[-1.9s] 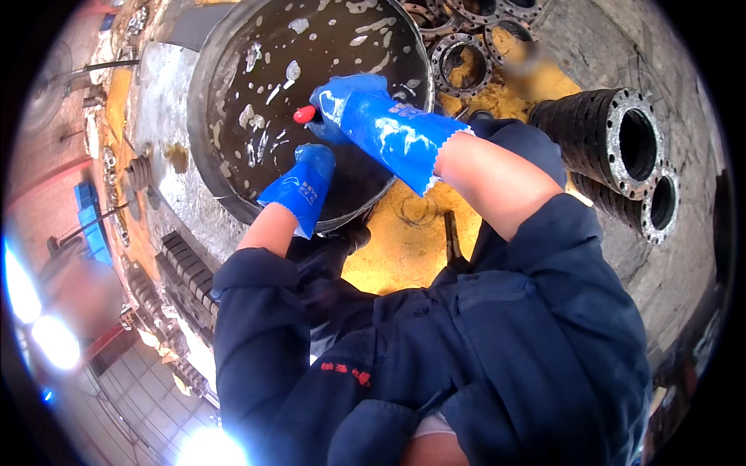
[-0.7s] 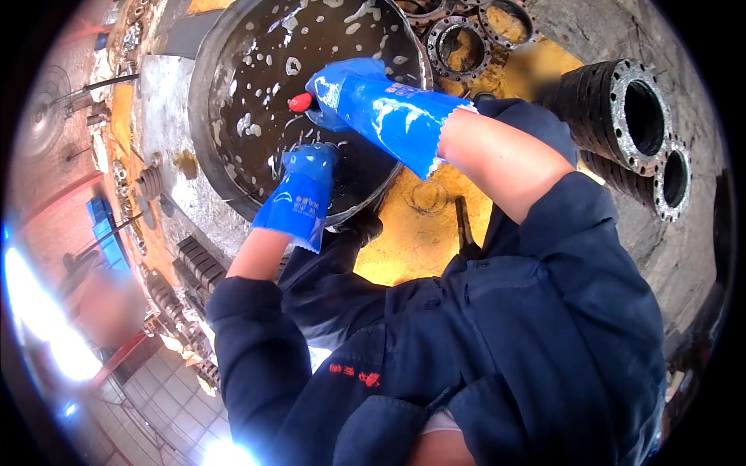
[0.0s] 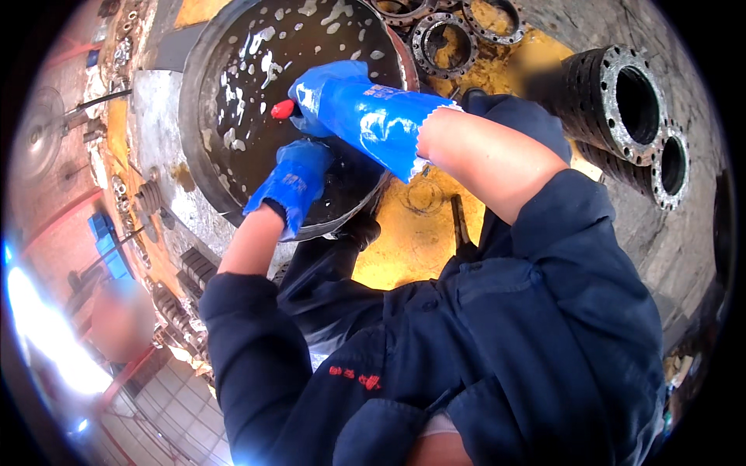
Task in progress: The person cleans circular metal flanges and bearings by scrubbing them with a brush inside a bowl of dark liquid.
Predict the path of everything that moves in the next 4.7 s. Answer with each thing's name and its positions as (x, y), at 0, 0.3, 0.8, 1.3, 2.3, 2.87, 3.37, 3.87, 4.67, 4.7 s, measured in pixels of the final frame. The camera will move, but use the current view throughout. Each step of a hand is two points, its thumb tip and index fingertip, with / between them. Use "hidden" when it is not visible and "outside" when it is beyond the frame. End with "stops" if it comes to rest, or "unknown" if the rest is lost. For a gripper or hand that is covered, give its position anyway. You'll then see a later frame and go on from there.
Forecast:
brush with red-tipped black handle: (297, 110) (295, 114) (305, 122) (319, 130) (269, 144) (267, 136) (254, 170) (288, 159) (280, 193) (277, 188)
round metal bearing hub with bolt holes: hidden (321, 195) (321, 183) (274, 190) (268, 190) (268, 172) (262, 186) (270, 184) (265, 191) (265, 191)
left hand: (312, 192)/(323, 161) (308, 208)/(308, 188) (318, 206)/(305, 179) (270, 192)/(268, 182) (282, 192)/(265, 178) (280, 185)/(260, 170) (240, 193)/(239, 182) (239, 183)/(251, 175) (239, 187)/(250, 183) (239, 188)/(249, 184)
right hand: (302, 122)/(306, 107) (299, 124)/(305, 113) (301, 138)/(311, 130) (321, 146)/(332, 135) (261, 139)/(270, 145) (251, 141)/(264, 141) (246, 168)/(255, 175) (275, 163)/(290, 168) (283, 198)/(276, 193) (279, 195)/(276, 188)

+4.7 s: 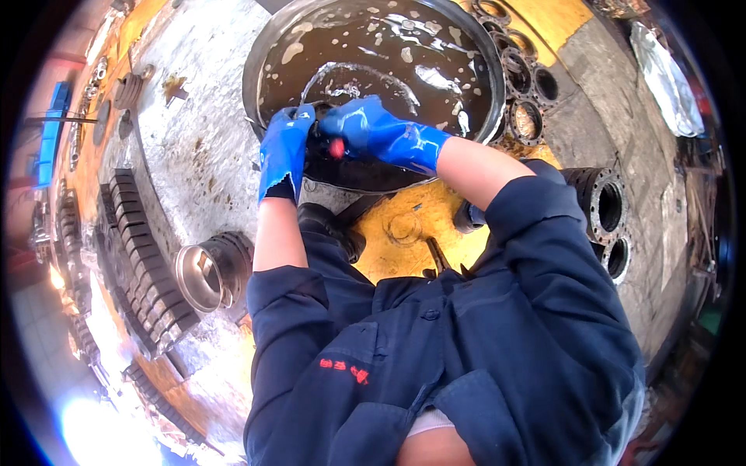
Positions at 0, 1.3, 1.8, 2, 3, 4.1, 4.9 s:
brush with red-tipped black handle: (329, 135) (329, 108) (365, 105) (346, 103) (339, 156) (367, 116) (366, 109)
left hand: (303, 107)/(297, 116) (277, 106)/(288, 115) (285, 110)/(288, 110) (280, 112)/(282, 108) (281, 117)/(281, 106) (283, 103)/(295, 114) (306, 111)/(297, 116)
right hand: (328, 142)/(325, 135) (316, 109)/(311, 113) (365, 104)/(365, 116) (325, 104)/(322, 110) (326, 159)/(321, 151) (350, 117)/(357, 123) (347, 111)/(349, 115)

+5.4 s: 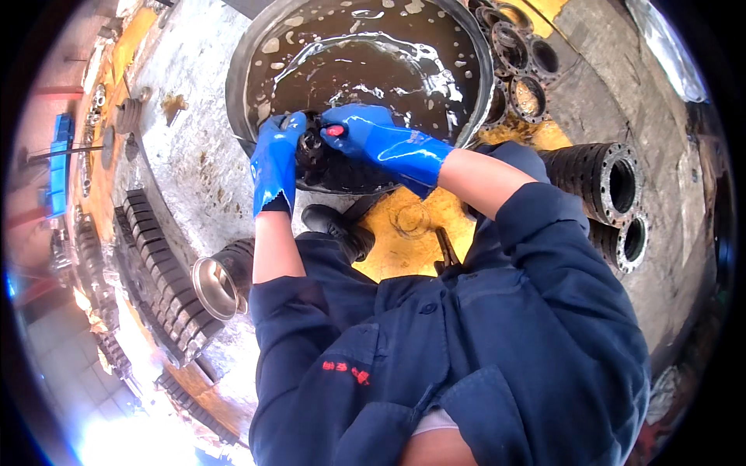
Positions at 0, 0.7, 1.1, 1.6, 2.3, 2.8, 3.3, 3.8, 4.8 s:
brush with red-tipped black handle: (326, 132) (309, 142) (342, 114) (333, 115) (330, 112) (337, 106) (316, 126) (333, 94) (340, 112)
round metal bearing hub with bolt holes: (310, 142) (296, 133) (298, 140) (298, 134) (303, 135) (300, 125) (303, 129) (295, 138) (299, 138)
left hand: (302, 113)/(290, 118) (307, 109)/(295, 116) (302, 136)/(291, 131) (308, 136)/(300, 118) (316, 101)/(297, 103) (307, 127)/(288, 120) (307, 117)/(288, 116) (260, 111)/(282, 118) (268, 115)/(290, 114)
right hand: (325, 130)/(329, 126) (312, 145)/(312, 138) (328, 126)/(324, 137) (321, 128)/(322, 136) (321, 129)/(321, 127) (327, 118)/(324, 117) (319, 124)/(323, 116) (330, 88)/(322, 96) (337, 105)/(324, 112)

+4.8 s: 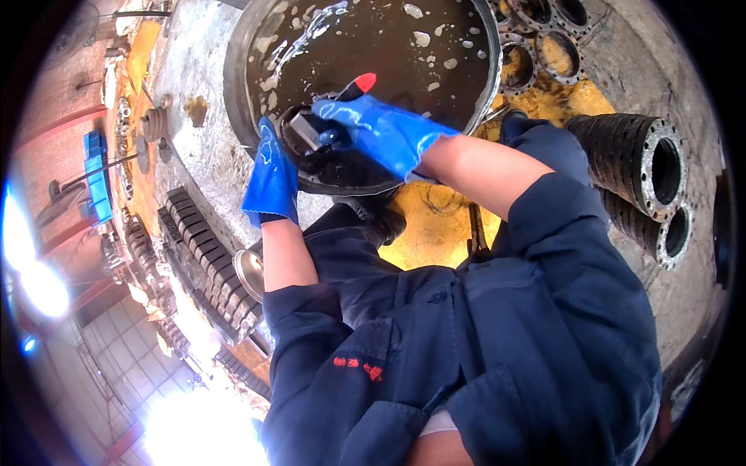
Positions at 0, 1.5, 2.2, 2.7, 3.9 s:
brush with red-tipped black handle: (328, 113) (323, 118) (345, 83) (300, 88) (338, 60)
left hand: (267, 120)/(293, 112) (267, 120)/(289, 114) (304, 125)/(302, 113) (312, 142)/(293, 109) (310, 138)/(294, 111)
right hand: (321, 108)/(313, 115) (317, 121)/(320, 110) (327, 90)/(344, 92) (289, 96)/(299, 96) (320, 66)/(334, 71)

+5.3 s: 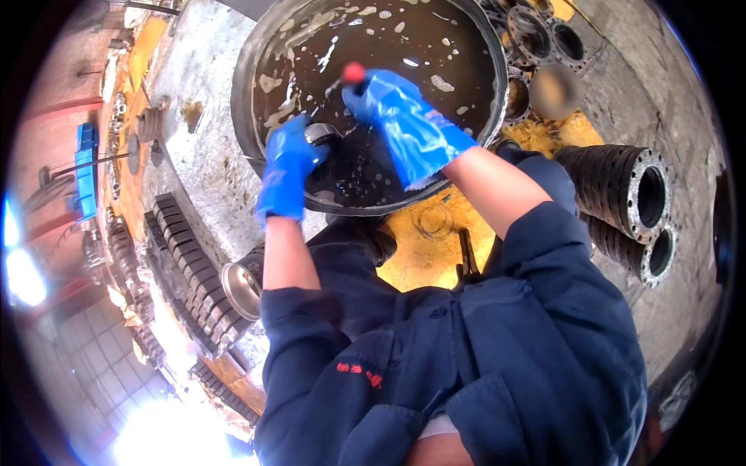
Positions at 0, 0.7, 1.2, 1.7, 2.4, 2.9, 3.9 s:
brush with red-tipped black handle: (356, 90) (333, 95) (361, 98) (318, 92) (318, 120) (359, 96) (313, 120)
round metal bearing hub with bolt holes: (323, 137) (314, 143) (333, 126) (311, 149) (303, 154) (335, 139) (303, 153)
left hand: (319, 146)/(308, 119) (311, 160)/(295, 126) (325, 143)/(315, 122) (308, 169)/(293, 138) (310, 165)/(299, 130) (323, 142)/(319, 124) (318, 159)/(299, 122)
right hand: (342, 91)/(350, 94) (313, 104)/(324, 108) (346, 105)/(360, 108) (299, 114)/(305, 114) (303, 130)/(312, 128) (345, 98)/(355, 98) (305, 127)/(311, 122)

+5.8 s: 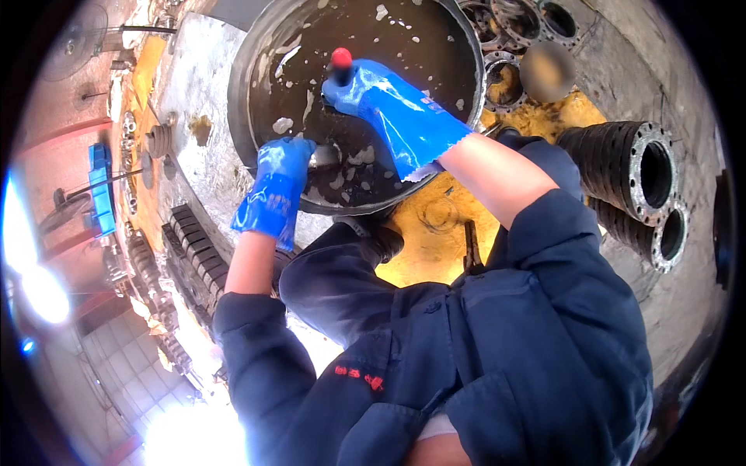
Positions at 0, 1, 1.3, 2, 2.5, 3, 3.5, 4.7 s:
brush with red-tipped black handle: (339, 79) (333, 65) (330, 91) (372, 79) (370, 89) (334, 105) (338, 103) (331, 134)
round metal bearing hub with bolt holes: (323, 156) (325, 163) (325, 163) (325, 163) (325, 163) (303, 149) (299, 155) (300, 161)
left hand: (300, 157)/(306, 151) (267, 115)/(282, 114) (266, 117)/(307, 104) (274, 112)/(307, 105) (290, 116)/(273, 115) (316, 157)/(314, 153) (302, 157)/(305, 147) (282, 157)/(283, 143)
right hand: (323, 86)/(340, 92) (323, 68)/(324, 83) (314, 102)/(319, 104) (357, 83)/(367, 91) (356, 95)/(363, 100) (315, 105)/(319, 116) (322, 108)/(322, 118) (325, 141)/(331, 136)

